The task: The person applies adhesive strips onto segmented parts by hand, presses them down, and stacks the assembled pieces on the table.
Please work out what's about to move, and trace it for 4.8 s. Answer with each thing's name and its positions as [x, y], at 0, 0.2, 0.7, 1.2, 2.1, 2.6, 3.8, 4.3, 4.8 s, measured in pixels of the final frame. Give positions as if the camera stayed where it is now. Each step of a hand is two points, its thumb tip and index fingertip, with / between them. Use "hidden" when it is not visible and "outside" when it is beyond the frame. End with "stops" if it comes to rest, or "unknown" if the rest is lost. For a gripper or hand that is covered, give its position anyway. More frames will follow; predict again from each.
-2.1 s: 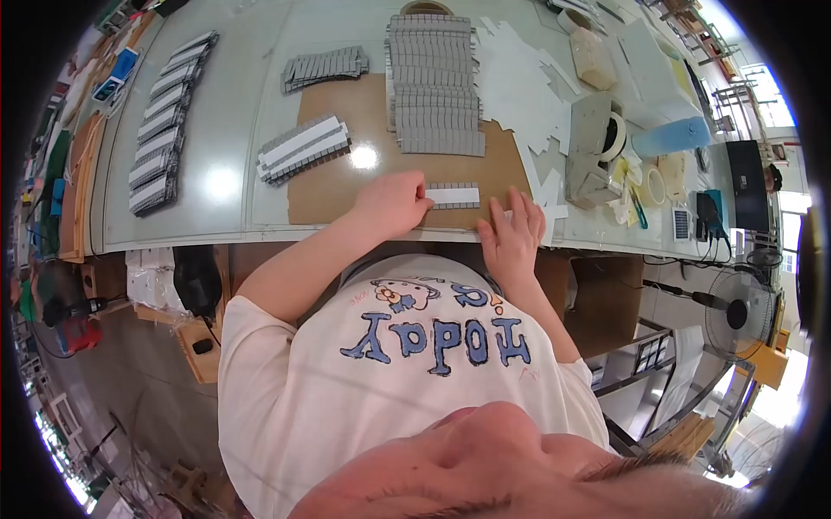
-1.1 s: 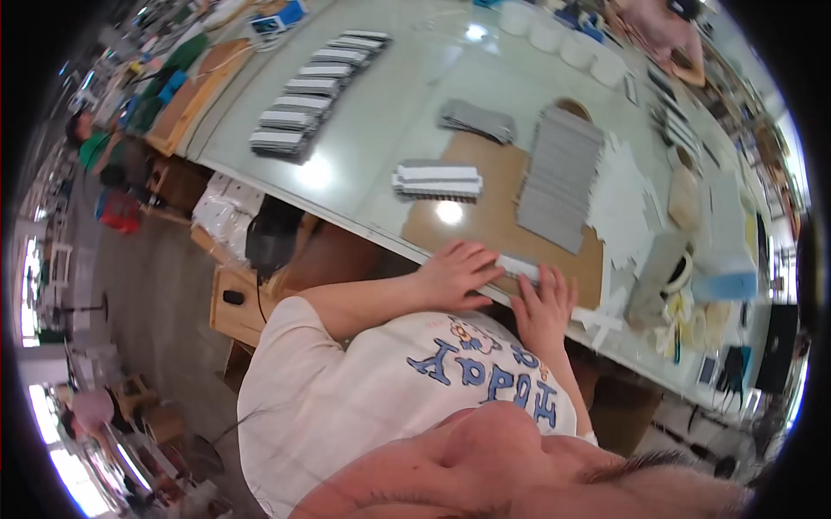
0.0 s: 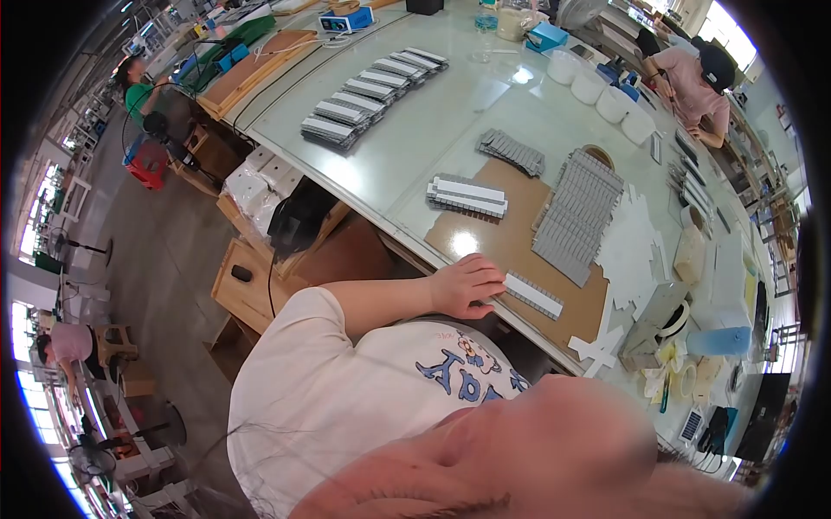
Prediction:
left hand: [488, 305]/[502, 289] [488, 306]/[502, 289] [488, 305]/[501, 289] [487, 306]/[500, 291] [488, 305]/[501, 291] [487, 305]/[503, 291] [509, 298]/[523, 292] [505, 314]/[515, 307] [476, 348]/[467, 338]
right hand: [571, 480]/[572, 456] [579, 488]/[577, 464] [585, 493]/[572, 473] [588, 507]/[562, 477] [592, 492]/[561, 472] [590, 491]/[576, 472] [532, 296]/[530, 307] [512, 312]/[519, 320] [486, 340]/[492, 342]

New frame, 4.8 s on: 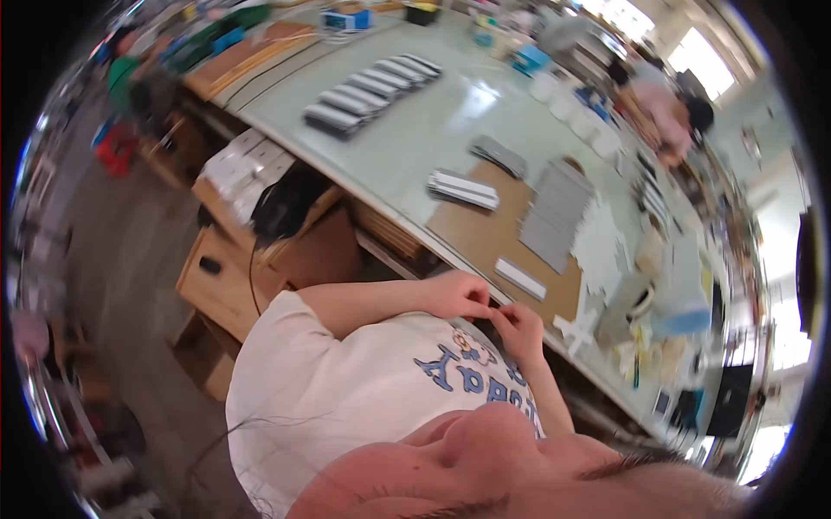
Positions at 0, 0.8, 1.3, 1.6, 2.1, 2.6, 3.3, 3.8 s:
gray segmented strip with white backing: [521, 278] [521, 278] [521, 278] [521, 278] [521, 278] [482, 273] [457, 187] [466, 185]
left hand: [487, 317]/[476, 310] [478, 308]/[470, 321] [401, 330]/[404, 338] [229, 443]/[242, 450] [352, 375]/[347, 369] [459, 275]/[461, 286] [438, 174]/[410, 173] [486, 242]/[475, 237]
right hand: [491, 313]/[495, 317] [483, 312]/[475, 320] [496, 322]/[491, 332] [493, 318]/[488, 328] [509, 316]/[506, 319] [487, 301]/[503, 275] [566, 273]/[569, 270] [560, 274]/[569, 260]

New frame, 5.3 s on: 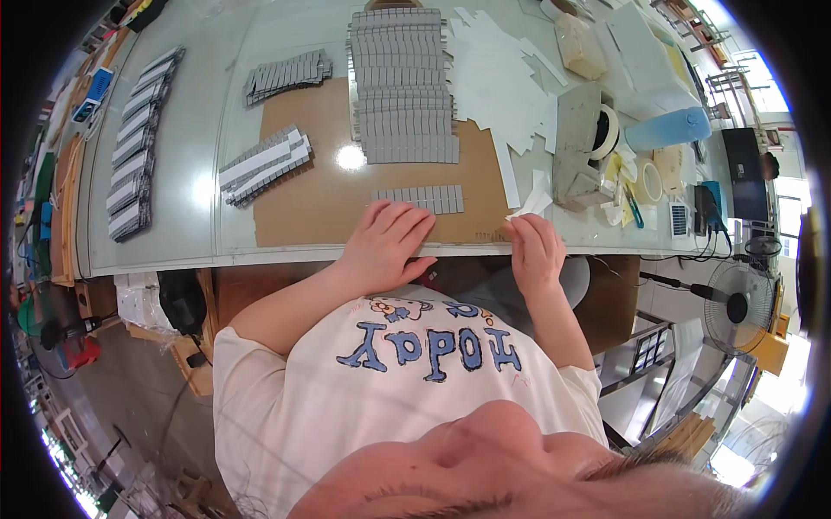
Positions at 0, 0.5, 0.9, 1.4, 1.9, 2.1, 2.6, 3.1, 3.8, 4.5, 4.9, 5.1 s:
white paper strip: hidden hidden [529, 198] [534, 197] [499, 251] [453, 266] [439, 266] [430, 215] [413, 201] stops
left hand: [427, 258]/[431, 219] [433, 259]/[435, 218] [437, 257]/[440, 216] [451, 260]/[460, 215] [423, 260]/[429, 226] [425, 259]/[431, 221] [427, 260]/[432, 217] [373, 253]/[376, 223] stops
right hand: [508, 227]/[516, 219] [485, 235]/[493, 224] [506, 234]/[500, 219] [513, 235]/[514, 226] [541, 217]/[537, 211] [462, 235]/[462, 227] [452, 234]/[452, 227] [476, 203]/[477, 196] [454, 192]/[456, 187] [476, 197]/[483, 181] [603, 178]/[603, 178] [601, 162]/[597, 162]

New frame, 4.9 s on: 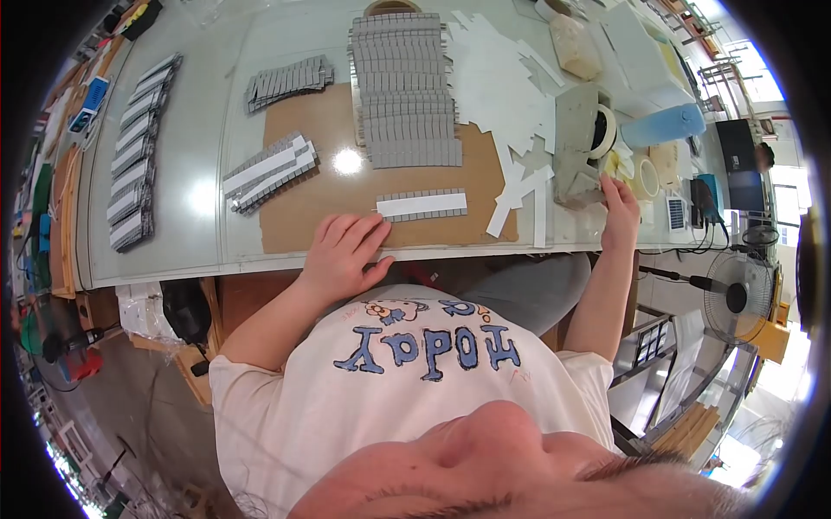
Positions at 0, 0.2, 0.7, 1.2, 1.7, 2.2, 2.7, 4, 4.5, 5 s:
gray segmented strip: [422, 205] [422, 205] [422, 205] [422, 205] [425, 204] [421, 204] [424, 204] [419, 207] [348, 249] [264, 158]
white paper strip: [422, 205] [422, 205] [422, 205] [422, 205] [428, 203] [423, 204] [424, 203] [419, 207] [348, 249] [264, 157]
left hand: [383, 258]/[386, 226] [382, 258]/[385, 229] [382, 258]/[386, 241] [404, 266]/[404, 260] [417, 215]/[418, 208] [405, 213]/[397, 208] [404, 214]/[395, 210] [386, 261]/[382, 226] [329, 265]/[338, 263] [232, 181]/[216, 197]
right hand: [602, 176]/[601, 176] [600, 160]/[596, 161] [578, 237]/[578, 239] [430, 258]/[429, 248] [458, 212]/[459, 217] [448, 209]/[462, 212] [467, 229]/[482, 207] [467, 233]/[481, 208] [444, 216]/[443, 211] [470, 157]/[472, 154]

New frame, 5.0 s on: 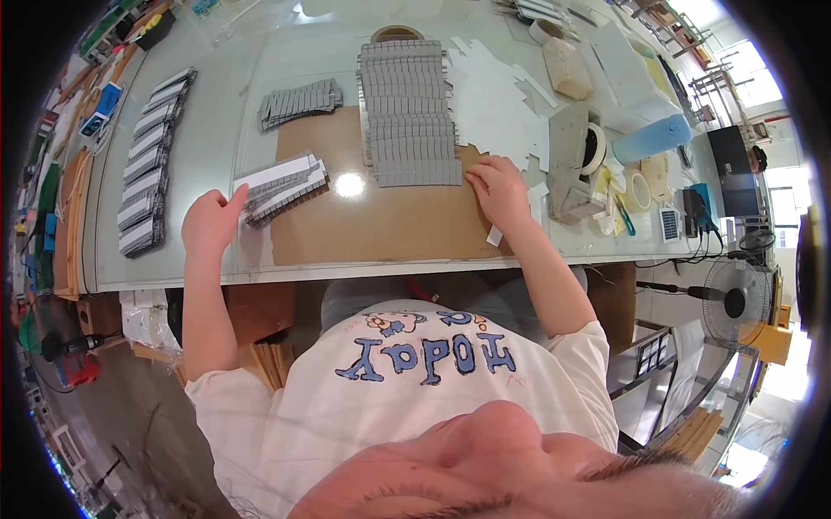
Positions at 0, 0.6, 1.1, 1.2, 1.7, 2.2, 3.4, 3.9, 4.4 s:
gray segmented strip: [421, 174] [422, 177] [442, 198] [442, 198] [439, 229] [431, 226] stops
white paper strip: hidden hidden hidden hidden [530, 227] [486, 255] [429, 226] stops
left hand: [245, 194]/[230, 209] [386, 237]/[379, 226] [401, 250]/[399, 224] [415, 254]/[415, 216] [420, 295]/[429, 254] [392, 273]/[394, 242] stops
right hand: [470, 176]/[471, 173] [478, 207]/[479, 200] [488, 234]/[499, 210] [493, 249]/[504, 223] [526, 260]/[530, 249] [536, 250]/[540, 237] [468, 214]/[466, 210] [469, 215]/[466, 209] [585, 211]/[591, 209]

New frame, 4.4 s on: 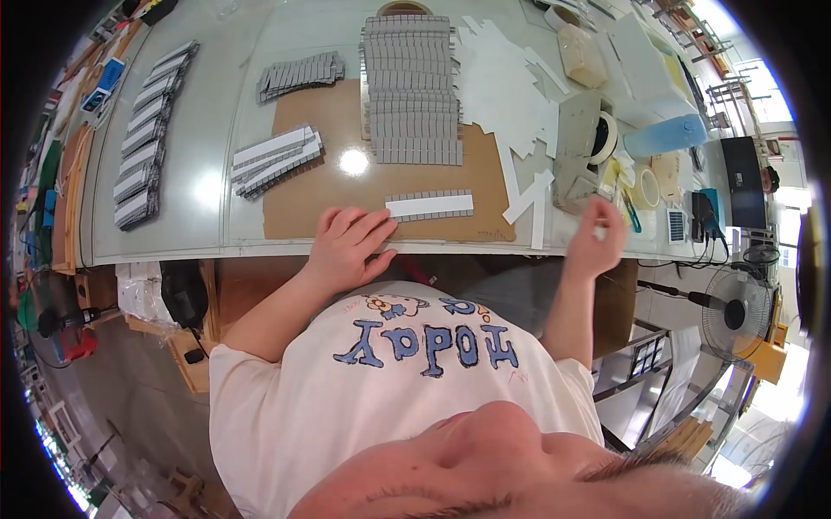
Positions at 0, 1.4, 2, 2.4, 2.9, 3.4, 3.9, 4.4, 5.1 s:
left hand: [388, 251]/[391, 225] [416, 255]/[420, 226] unknown
right hand: [592, 201]/[598, 200] [448, 248]/[452, 243] [449, 248]/[453, 243] [431, 270]/[436, 265] [432, 268]/[428, 260] [450, 249]/[456, 245] [463, 211]/[468, 215] [464, 215]/[470, 217] [444, 243]/[454, 238]

